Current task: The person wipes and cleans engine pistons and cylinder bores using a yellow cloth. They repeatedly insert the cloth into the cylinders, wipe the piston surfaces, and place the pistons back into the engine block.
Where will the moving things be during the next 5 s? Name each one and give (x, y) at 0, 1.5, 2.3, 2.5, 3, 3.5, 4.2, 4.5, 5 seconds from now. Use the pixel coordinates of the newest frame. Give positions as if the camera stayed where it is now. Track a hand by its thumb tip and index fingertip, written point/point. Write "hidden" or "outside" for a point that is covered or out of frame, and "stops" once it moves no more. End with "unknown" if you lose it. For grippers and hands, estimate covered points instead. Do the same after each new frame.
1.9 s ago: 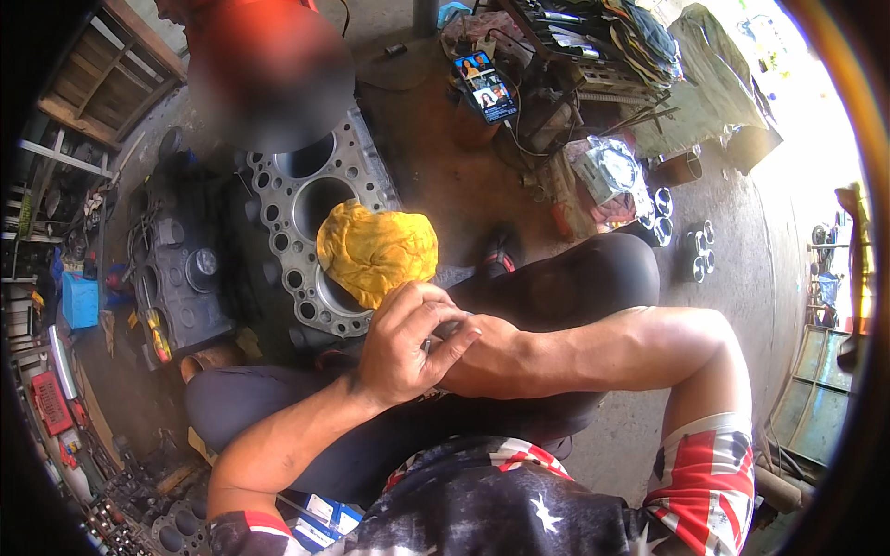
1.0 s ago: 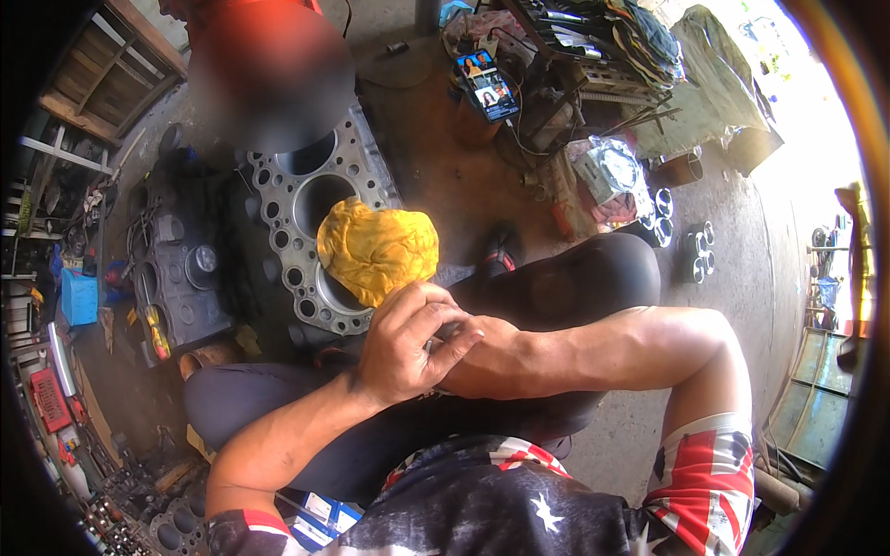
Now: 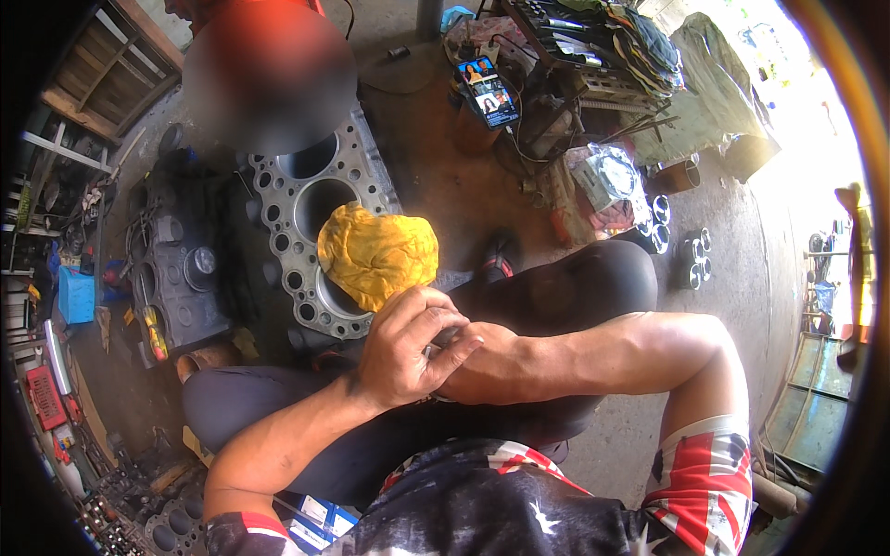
grey metal piston: (445, 338) (449, 334) (444, 337) (445, 338) (443, 336) (445, 335) (445, 334) (445, 334) (404, 419)

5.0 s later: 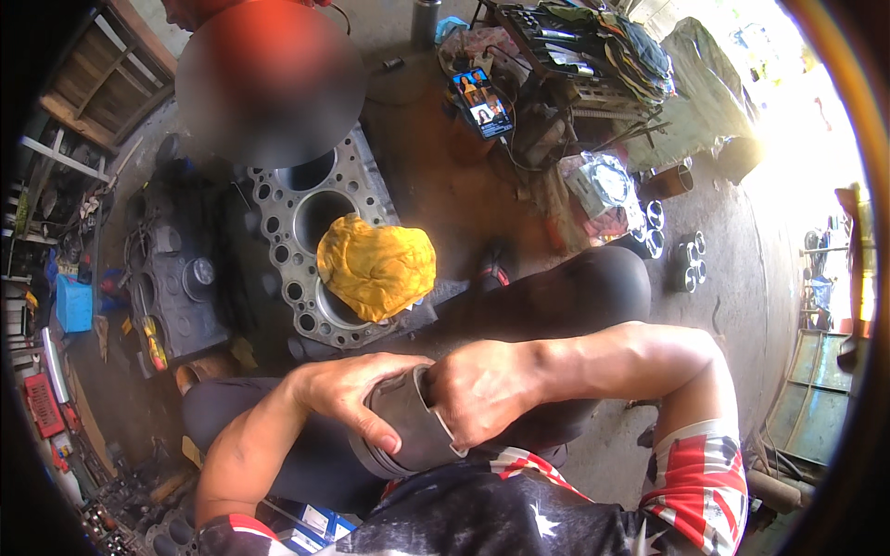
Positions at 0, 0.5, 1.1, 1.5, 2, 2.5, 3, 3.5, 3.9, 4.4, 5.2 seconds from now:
yellow cloth with grey underside: (377, 265) (377, 265) (377, 265) (377, 265) (377, 265) (377, 265) (377, 265) (377, 265) (377, 265) (387, 253) (326, 231)
grey metal piston: (407, 423) (362, 372) (364, 354) (375, 333) (369, 329) (394, 306) (498, 186) (475, 205) stops
left hand: (389, 456)/(449, 382) (362, 380)/(401, 289) (410, 360)/(385, 277) (424, 361)/(370, 270) (420, 369)/(363, 260) (437, 362)/(378, 234) (435, 302)/(424, 241) (404, 296)/(413, 244) (350, 294)/(356, 277) (365, 273)/(357, 272) (263, 240)/(295, 208)
right hand: (457, 428)/(462, 418) (492, 285)/(486, 260) (468, 291)/(463, 277) (441, 325)/(440, 310) (439, 337)/(444, 328) (448, 344)/(443, 314) (508, 204)/(503, 185) (475, 233)/(469, 220) (573, 299)/(578, 297) (563, 285)/(557, 289) (542, 288)/(541, 288)

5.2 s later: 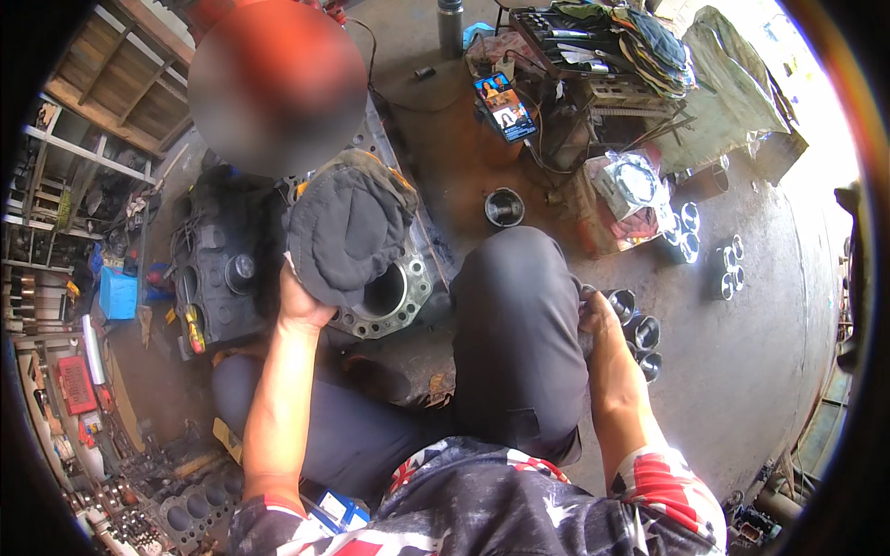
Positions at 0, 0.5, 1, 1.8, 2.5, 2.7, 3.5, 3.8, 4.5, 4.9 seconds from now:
yellow cloth with grey underside: (349, 229) (315, 208) (395, 304) (414, 306) (425, 311) (427, 312) (416, 290) (413, 280) (370, 260) (348, 252)
grey metal piston: (584, 306) (648, 204) (467, 301) (470, 296) (473, 292) (458, 278) (482, 344) (480, 323) (425, 322) (458, 255)
left hand: (294, 237)/(324, 209) (298, 243)/(294, 206) (445, 366)/(426, 307) (454, 332)/(466, 281) (455, 311)/(463, 264) (457, 306)/(466, 259) (471, 370)/(466, 292) (468, 340)/(469, 300) (349, 244)/(367, 237) (262, 241)/(323, 198)
right hand: (576, 293)/(575, 292) (663, 225)/(664, 221) (440, 302)/(423, 290) (446, 300)/(439, 297) (430, 330)/(423, 313) (429, 339)/(419, 311) (435, 302)/(421, 283) (433, 309)/(422, 292) (423, 337)/(413, 328) (482, 266)/(459, 256)

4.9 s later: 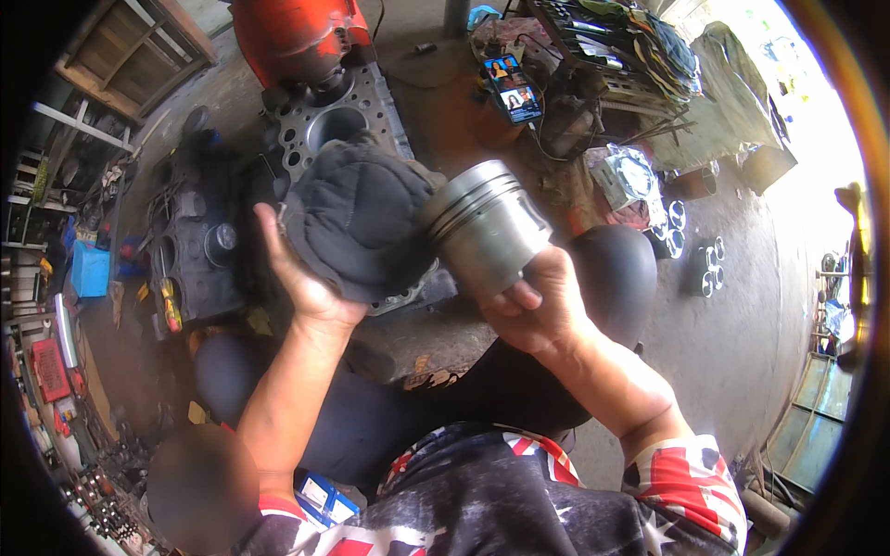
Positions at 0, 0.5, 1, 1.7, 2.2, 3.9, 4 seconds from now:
yellow cloth with grey underside: (359, 220) (477, 216) (467, 189) (322, 234) (446, 273) (436, 290) (418, 275)
grey metal piston: (485, 229) (433, 294) (430, 254) (466, 263) (464, 318) (402, 389) (404, 381)
left hand: (258, 204)/(330, 160) (360, 215)/(433, 203) (379, 226)/(442, 221) (268, 224)/(329, 192) (457, 290)/(456, 257) (461, 248)/(443, 296) (441, 233)/(431, 281)
right hand: (507, 243)/(483, 230) (470, 310)/(430, 287) (443, 268)/(415, 234) (465, 306)/(442, 279) (467, 348)/(464, 337) (446, 415)/(446, 411) (446, 414)/(447, 409)

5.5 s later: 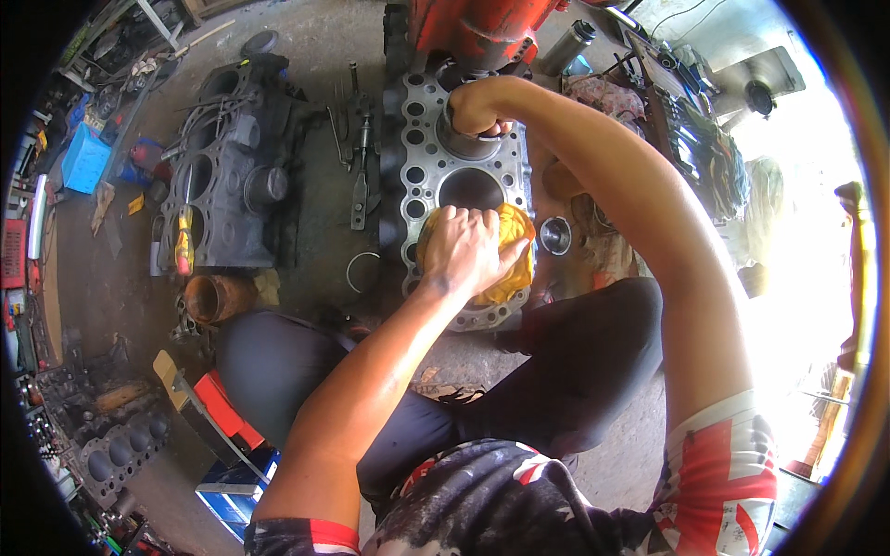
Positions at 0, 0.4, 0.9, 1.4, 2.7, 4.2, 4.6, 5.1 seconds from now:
grey metal piston: (469, 128) (459, 133) hidden hidden hidden (467, 137) (497, 120) (546, 97)
right hand: (473, 130)/(476, 137) (458, 145)/(464, 155) (454, 151)/(457, 162) (456, 165)/(444, 165) (456, 170)/(452, 170) (486, 147)/(489, 145) (469, 164)/(467, 163) (596, 112)/(594, 105)

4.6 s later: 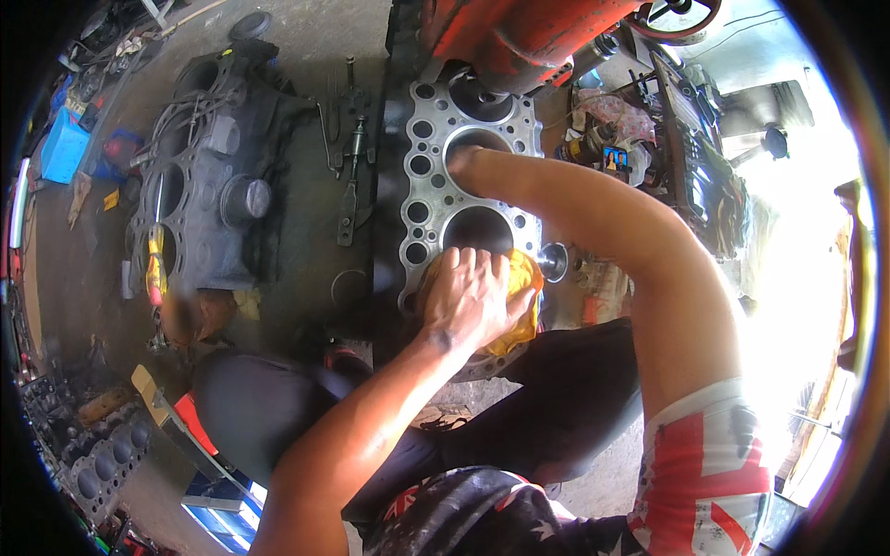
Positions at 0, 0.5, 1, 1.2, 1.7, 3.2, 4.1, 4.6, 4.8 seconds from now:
yellow cloth with grey underside: (498, 300) (496, 300) (482, 291) (477, 289) (444, 278) (457, 263) (572, 372) (560, 380) (559, 392)
grey metal piston: (517, 153) (582, 140) (619, 344) (588, 344) (576, 335) stops
grey metal piston: hidden hidden (594, 378) (594, 378) (594, 378) (640, 395) (564, 357) (553, 347) (548, 352)
left hand: (529, 290)/(490, 267) (524, 285)/(487, 259) (506, 279)/(473, 257) (497, 277)/(468, 253) (464, 256)/(445, 229) (458, 257)/(466, 232) (584, 417)/(594, 358) (588, 380)/(578, 372) (599, 373)/(582, 371)
right hand: (471, 184)/(468, 181) (633, 164)/(629, 153) (610, 353)/(611, 341) (572, 349)/(573, 346) (552, 346)/(556, 331) (637, 406)/(645, 406) (549, 372)/(549, 371) (544, 378)/(527, 375) (536, 385)/(522, 380)

